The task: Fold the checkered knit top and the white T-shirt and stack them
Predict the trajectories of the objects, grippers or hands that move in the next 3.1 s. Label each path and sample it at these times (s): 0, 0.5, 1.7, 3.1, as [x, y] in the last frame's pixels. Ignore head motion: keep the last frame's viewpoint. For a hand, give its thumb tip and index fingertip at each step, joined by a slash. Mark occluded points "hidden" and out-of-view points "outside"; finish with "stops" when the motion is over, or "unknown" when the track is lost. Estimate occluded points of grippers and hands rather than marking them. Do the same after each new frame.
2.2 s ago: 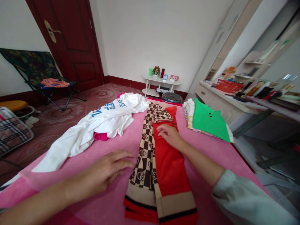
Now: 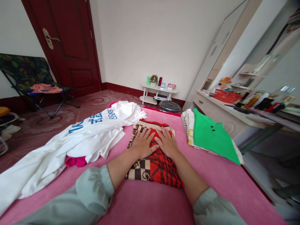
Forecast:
left hand: [159, 146]/[155, 134] [154, 151]/[152, 137] [120, 184]/[127, 190] [124, 159]/[125, 160]
right hand: [156, 138]/[156, 130] [162, 145]/[165, 137] [180, 195]/[185, 191] [169, 136]/[170, 136]

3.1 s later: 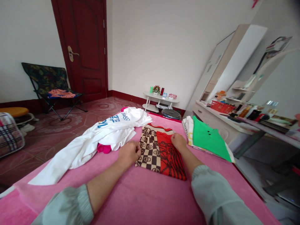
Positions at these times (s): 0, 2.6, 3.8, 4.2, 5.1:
red and brown checkered knit top: [159, 152] [172, 156] [175, 164] [185, 159] [217, 131]
left hand: [138, 150]/[138, 151] [201, 184]/[200, 186] [159, 157]/[152, 159] [185, 176]/[188, 167] [162, 147]/[164, 148]
right hand: [173, 136]/[173, 137] [188, 146]/[189, 145] [188, 162]/[191, 146] [180, 151]/[182, 143] unknown

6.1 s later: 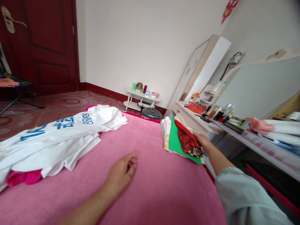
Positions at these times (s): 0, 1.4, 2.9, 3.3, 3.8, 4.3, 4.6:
red and brown checkered knit top: [188, 139] hidden [190, 151] stops
white T-shirt with blue print: [52, 136] [52, 136] [52, 136] [52, 136] [48, 136] [48, 136] [68, 143]
left hand: [134, 164]/[137, 159] [134, 166]/[138, 162] [133, 165]/[138, 163] [132, 168]/[138, 165] [87, 134]/[90, 127] [72, 127]/[72, 125] [124, 144]/[126, 141]

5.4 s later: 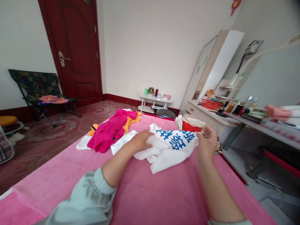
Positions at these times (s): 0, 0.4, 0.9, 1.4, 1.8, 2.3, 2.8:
white T-shirt with blue print: [164, 145] [159, 146] [163, 139] [160, 138] [158, 150] [168, 151] [154, 145]
left hand: [150, 148]/[154, 136] [138, 145]/[143, 133] [140, 162]/[148, 146] [139, 121]/[138, 125] [163, 138]/[167, 142] [152, 137]/[156, 118] [139, 124]/[136, 121]
right hand: [194, 131]/[197, 125] [166, 165]/[163, 157] [196, 133]/[198, 134] [186, 134]/[188, 134] [162, 142]/[164, 134] [193, 142]/[188, 135] [181, 135]/[182, 134]

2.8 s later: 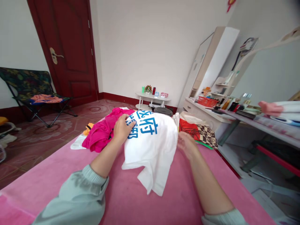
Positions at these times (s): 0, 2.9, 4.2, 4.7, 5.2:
white T-shirt with blue print: [151, 142] [167, 155] [161, 142] [149, 178] [153, 127]
left hand: [136, 122]/[132, 119] [135, 132]/[136, 133] [111, 103]/[110, 102] [82, 98]/[90, 100] [130, 132]/[131, 128]

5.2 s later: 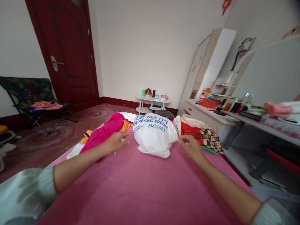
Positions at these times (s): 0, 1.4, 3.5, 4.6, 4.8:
white T-shirt with blue print: [154, 133] [156, 124] [154, 162] stops
left hand: [129, 139]/[131, 134] [136, 120]/[137, 122] [145, 164]/[145, 160] unknown
right hand: [179, 139]/[180, 139] [185, 105]/[186, 104] [193, 179]/[182, 165] [177, 131]/[179, 130] [172, 130]/[173, 129]

